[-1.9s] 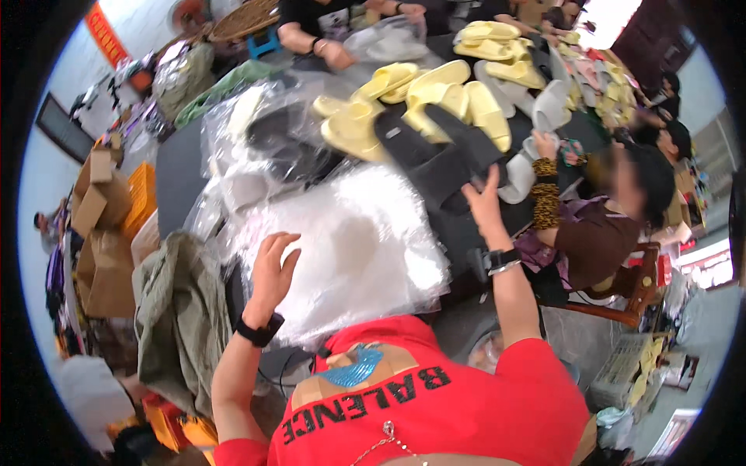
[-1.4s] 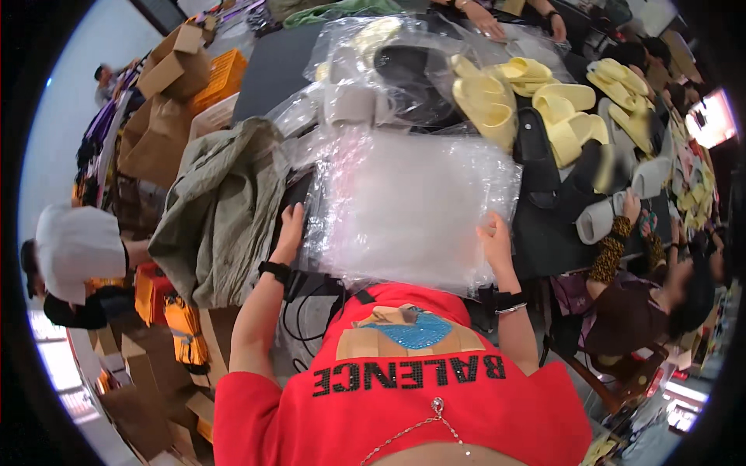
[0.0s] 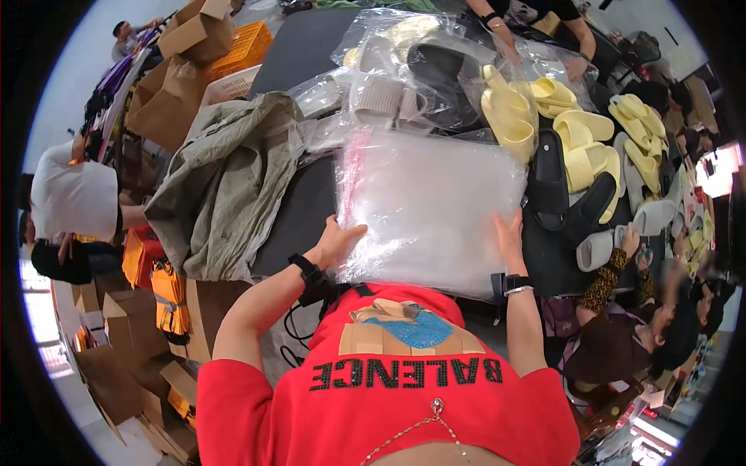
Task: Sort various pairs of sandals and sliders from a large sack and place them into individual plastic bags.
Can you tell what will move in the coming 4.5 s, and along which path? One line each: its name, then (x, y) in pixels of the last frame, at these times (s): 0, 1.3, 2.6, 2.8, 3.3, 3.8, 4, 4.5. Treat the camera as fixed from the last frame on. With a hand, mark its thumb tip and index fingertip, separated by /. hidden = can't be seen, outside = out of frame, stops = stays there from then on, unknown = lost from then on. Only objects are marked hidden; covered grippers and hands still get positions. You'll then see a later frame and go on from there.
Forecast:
large green woven sack: (227, 184) (227, 184) (222, 186) (161, 187) (148, 203) (169, 178) (204, 158) (156, 137)
left hand: (361, 229)/(349, 222) (275, 189)/(264, 176) (159, 201)/(165, 195) (104, 202)/(107, 198) (63, 217)/(62, 198) (146, 183)/(143, 180) (108, 142)/(117, 139) (90, 66)/(101, 59)
right hand: (497, 215)/(520, 205) (508, 229)/(521, 222) (295, 172)/(299, 153) (192, 186)/(177, 144) (145, 167)/(148, 164) (92, 118)/(92, 132) (144, 77)/(140, 61) (154, 79)/(173, 16)

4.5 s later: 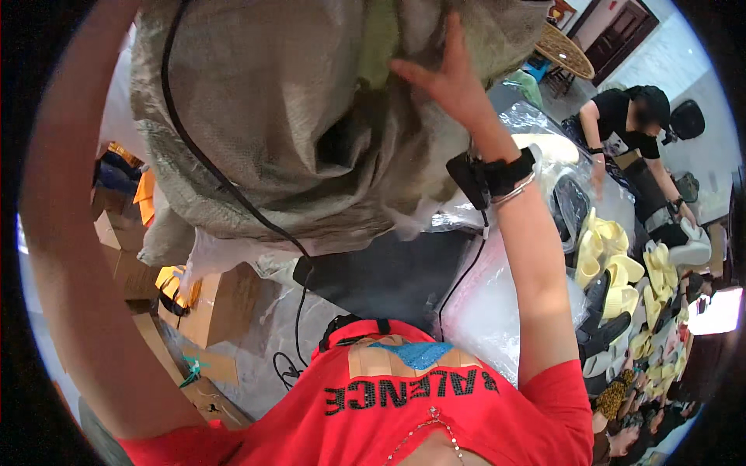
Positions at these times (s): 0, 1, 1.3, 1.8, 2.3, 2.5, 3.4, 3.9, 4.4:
large green woven sack: (326, 122) (424, 182) (442, 187) (477, 172) (481, 158) (513, 157) (494, 147) (495, 153) (472, 165)
left hand: outside (304, 35)/outside (463, 109)/(463, 78) (545, 105)/(546, 109) (486, 85)/(493, 23) (467, 103)/(495, 44) (480, 23)/(484, 15) (442, 187)/(462, 167) (461, 187)/(473, 167)
right hand: (396, 67)/(453, 15) (538, 86)/(518, 82) (554, 80)/(534, 71) (517, 168)/(546, 128) (556, 159)/(540, 153) (538, 141)/(526, 133) (506, 243)/(518, 227) (477, 245)/(472, 218) (470, 249)/(476, 206)

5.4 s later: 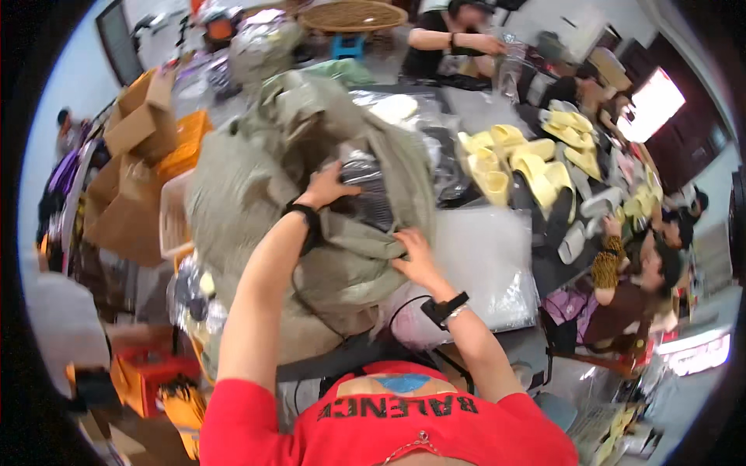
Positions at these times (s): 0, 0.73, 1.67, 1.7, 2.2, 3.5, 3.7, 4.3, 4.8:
large green woven sack: (303, 216) (373, 212) (487, 247) stops
pair of black ribbed slides: (366, 189) (342, 180) (544, 197) (539, 201) (465, 254) (461, 208) (468, 216) (486, 249) (488, 261)
clear plastic bag: (366, 186) (340, 176) (547, 200) (543, 203) (469, 247) (470, 201) (475, 207) (492, 237) (488, 251)
left hand: (357, 191)/(343, 167) (323, 160)/(319, 147) (540, 204)/(530, 173) (538, 207)/(527, 177) (451, 313)/(461, 294) (445, 259)/(436, 250) (472, 270)/(465, 255) (448, 326)/(459, 297) (434, 287)/(433, 262)
right hand: (393, 260)/(396, 235) (376, 258)/(377, 232) (434, 322)/(429, 286) (429, 320)/(425, 283) (469, 343)/(464, 324) (492, 302)/(482, 314) (493, 302)/(480, 319) (529, 276)/(518, 279) (534, 271)/(527, 269)

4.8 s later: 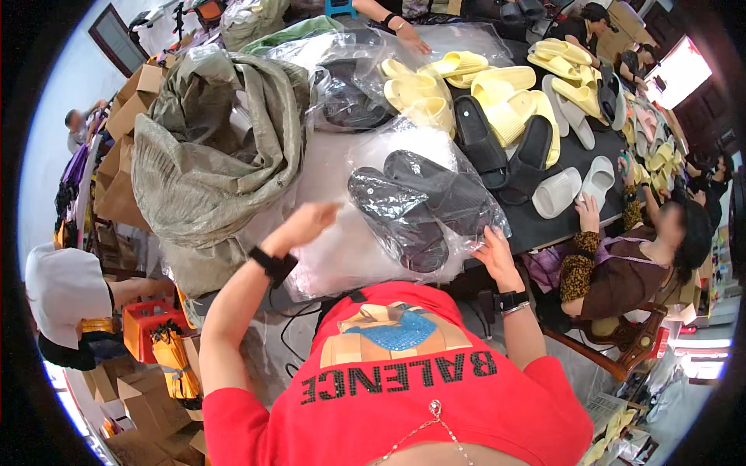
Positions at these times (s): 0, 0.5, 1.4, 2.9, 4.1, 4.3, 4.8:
pair of black ribbed slides: (422, 207) (418, 202) (409, 216) (333, 223) (383, 178) (351, 178) (425, 210)
clear plastic bag: (422, 196) (415, 197) (416, 215) (394, 210) (399, 215) (392, 220) hidden
left hand: (334, 231)/(341, 203) (369, 161)/(363, 163) (374, 248)/(405, 217) (306, 218)/(311, 208) (372, 184)/(377, 175) (340, 176)/(346, 167) (412, 214)/(418, 209)
right hand: (487, 227)/(481, 224) (486, 211)/(486, 206) (480, 189)/(474, 187) (487, 223)/(486, 228) (454, 251)/(458, 247) (456, 253)/(462, 245) (453, 238)/(458, 208)

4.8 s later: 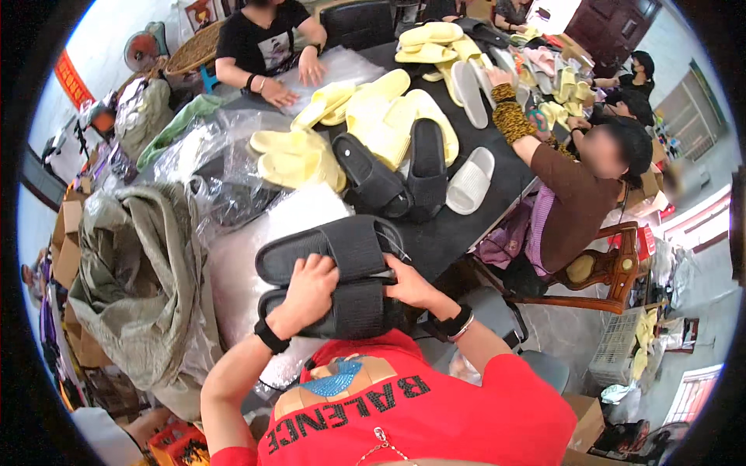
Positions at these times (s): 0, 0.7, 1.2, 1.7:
pair of black ribbed slides: (338, 277) (388, 153) (377, 148) (377, 148)
left hand: (326, 288)/(330, 281) (291, 293)/(290, 280) (162, 293)/(161, 281) (201, 261)/(196, 236)
right hand: (376, 289)/(371, 257) (407, 163)/(435, 152) (421, 149)/(430, 146) (341, 259)/(335, 249)

